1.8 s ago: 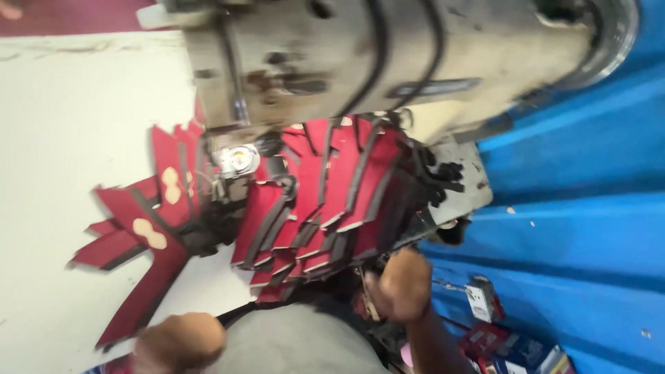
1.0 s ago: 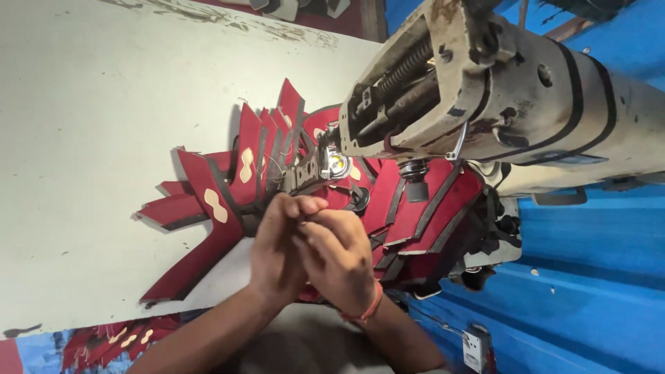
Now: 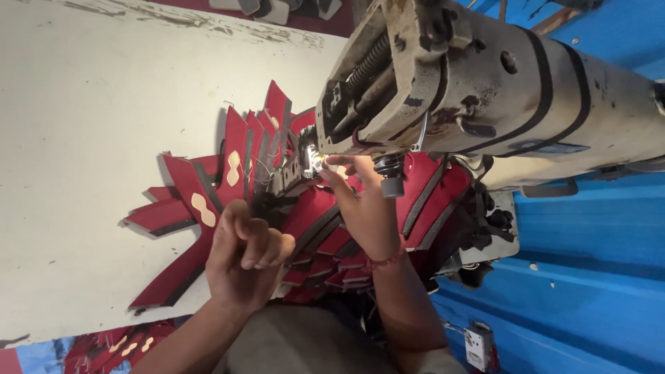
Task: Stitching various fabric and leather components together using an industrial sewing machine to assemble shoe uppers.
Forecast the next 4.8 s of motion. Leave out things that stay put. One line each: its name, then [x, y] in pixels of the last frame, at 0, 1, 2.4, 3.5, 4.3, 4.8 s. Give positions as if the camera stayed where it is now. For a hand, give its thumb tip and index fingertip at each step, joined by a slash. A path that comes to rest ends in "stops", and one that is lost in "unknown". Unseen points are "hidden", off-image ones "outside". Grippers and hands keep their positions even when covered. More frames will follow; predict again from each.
left hand: [215, 216]/[239, 229] [301, 260]/[312, 271] [312, 174]/[287, 193] [381, 332]/[378, 320] [328, 154]/[298, 117] [313, 165]/[301, 169]
right hand: [324, 173]/[330, 160] [327, 197]/[334, 197] [327, 197]/[339, 202] [394, 331]/[387, 327] unknown

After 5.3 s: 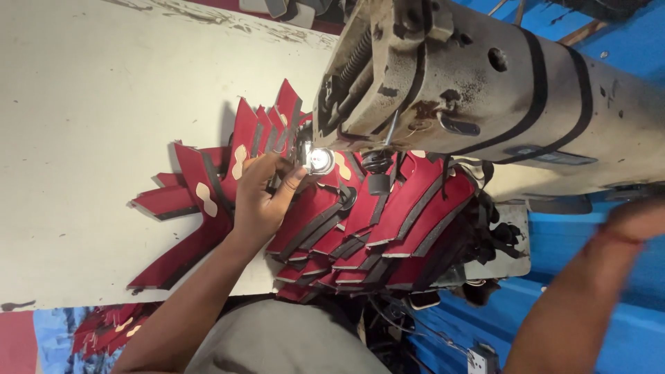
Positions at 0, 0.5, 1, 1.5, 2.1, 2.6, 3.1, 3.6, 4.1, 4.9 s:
left hand: [303, 171]/[290, 176] [294, 196]/[288, 190] [283, 210]/[291, 200] [283, 208]/[288, 193] [289, 218]/[298, 201] [281, 209]/[284, 200] [284, 207]/[287, 194] [289, 200]/[289, 186] [257, 151]/[253, 149] [292, 229]/[291, 204]
right hand: outside [408, 286]/[409, 275] [316, 184]/[318, 158] [308, 176]/[311, 174] [305, 166]/[306, 156] [310, 166]/[308, 158] [308, 174]/[311, 173] [290, 213]/[294, 206] [333, 206]/[337, 179] [324, 225]/[334, 207]

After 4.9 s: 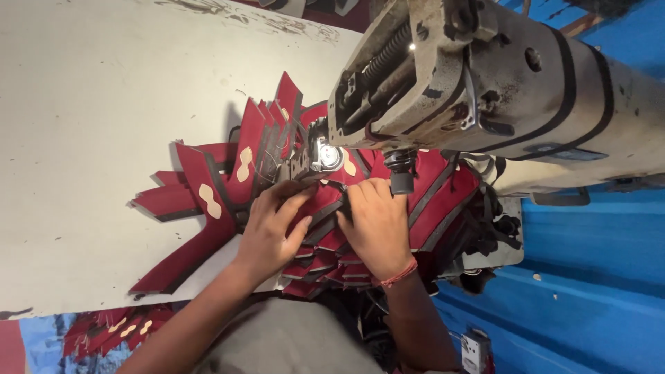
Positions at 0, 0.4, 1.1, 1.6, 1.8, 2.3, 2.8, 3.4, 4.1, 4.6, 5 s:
red shoe upper piece with beige patch: [216, 214] [216, 214] [216, 214] [216, 214] [225, 214] [194, 213] [327, 228] [346, 182] [303, 187] [286, 179] [288, 179]
silver bobbin cover plate: hidden [348, 214] [344, 159] [346, 157] [336, 155] stops
left hand: [306, 218]/[306, 193] [264, 187]/[261, 178] [245, 192]/[241, 181] [227, 205]/[223, 195] [219, 217]/[200, 193] [204, 219]/[179, 197] [282, 209]/[274, 195] [255, 141]/[227, 109] [297, 179]/[302, 161] [284, 164]/[297, 155] [285, 163]/[300, 151]
right hand: [339, 214]/[349, 196] [348, 221]/[352, 214] [357, 156]/[352, 151] [358, 156]/[352, 151] [345, 170]/[348, 150] [343, 213]/[357, 169] [346, 219]/[331, 196] [363, 178]/[354, 172] [305, 220]/[312, 183] [281, 224]/[297, 178] [289, 221]/[299, 178]

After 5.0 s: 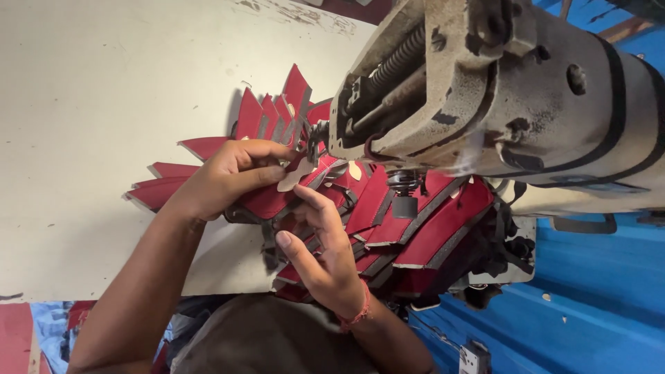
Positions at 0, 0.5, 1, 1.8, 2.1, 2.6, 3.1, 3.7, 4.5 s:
red shoe upper piece with beige patch: [283, 192] [299, 198] [323, 192] [307, 183] [306, 178] [318, 169] [318, 160] [324, 160] [300, 177]
left hand: [281, 172]/[299, 158] [296, 192]/[303, 173] [311, 184]/[300, 163] [303, 163]/[314, 144] [301, 157]/[313, 136] [305, 164]/[295, 148] [300, 156]/[283, 147] [302, 129]/[298, 108] [289, 172]/[277, 177]
right hand: [282, 236]/[296, 190] [305, 242]/[313, 196] [349, 219]/[341, 186] [313, 227]/[319, 189] [318, 218]/[321, 182] [301, 249]/[306, 210] [299, 252]/[309, 208] [307, 248]/[315, 205] [282, 257]/[289, 209]

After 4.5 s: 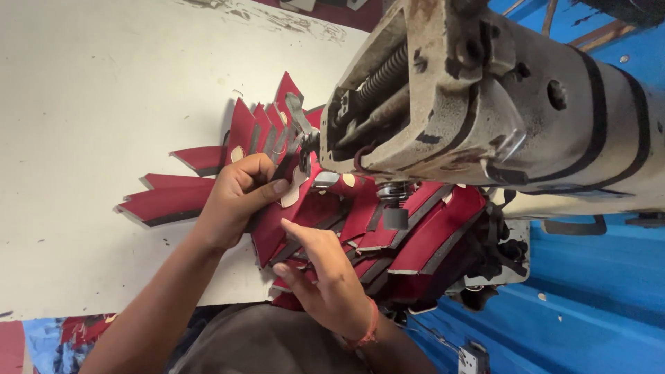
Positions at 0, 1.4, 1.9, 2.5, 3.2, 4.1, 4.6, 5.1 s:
red shoe upper piece with beige patch: [295, 189] [305, 177] [300, 180] [300, 158] [307, 152] [289, 205] [292, 202] [292, 198]
left hand: [284, 184]/[273, 189] [295, 178]/[283, 177] [289, 167]/[282, 169] [284, 170]/[272, 179] [303, 210]/[283, 182] [281, 185]/[289, 154] [292, 187]/[295, 136] [293, 186]/[305, 142]
right hand: [279, 269]/[284, 222] [311, 251]/[323, 204] [296, 254]/[314, 199] [347, 221]/[339, 187] [314, 232]/[322, 201] [308, 283]/[315, 228] [596, 247]/[607, 232] outside

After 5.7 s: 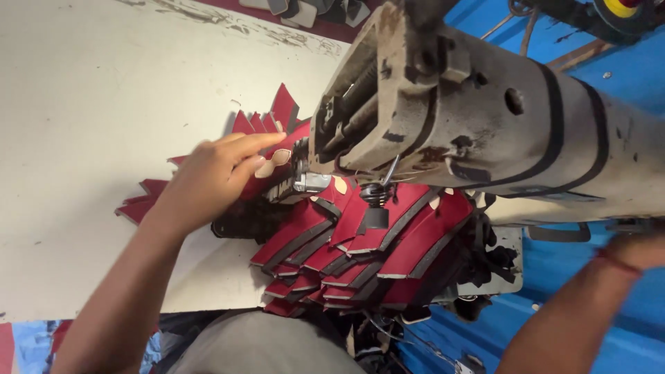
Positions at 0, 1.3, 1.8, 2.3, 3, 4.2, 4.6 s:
red shoe upper piece with beige patch: [255, 179] [239, 213] [191, 182] [223, 191] [222, 210] stops
red shoe upper piece with beige patch: [431, 231] [431, 231] [431, 231] [431, 231] [422, 237] [340, 273] [306, 251]
left hand: [257, 166]/[276, 139] [229, 229]/[236, 217] [191, 194]/[204, 172] [224, 192]/[230, 172] [377, 223]/[359, 196] [313, 324]/[322, 297] [270, 183]/[268, 180]
right hand: outside outside/[659, 201] unknown

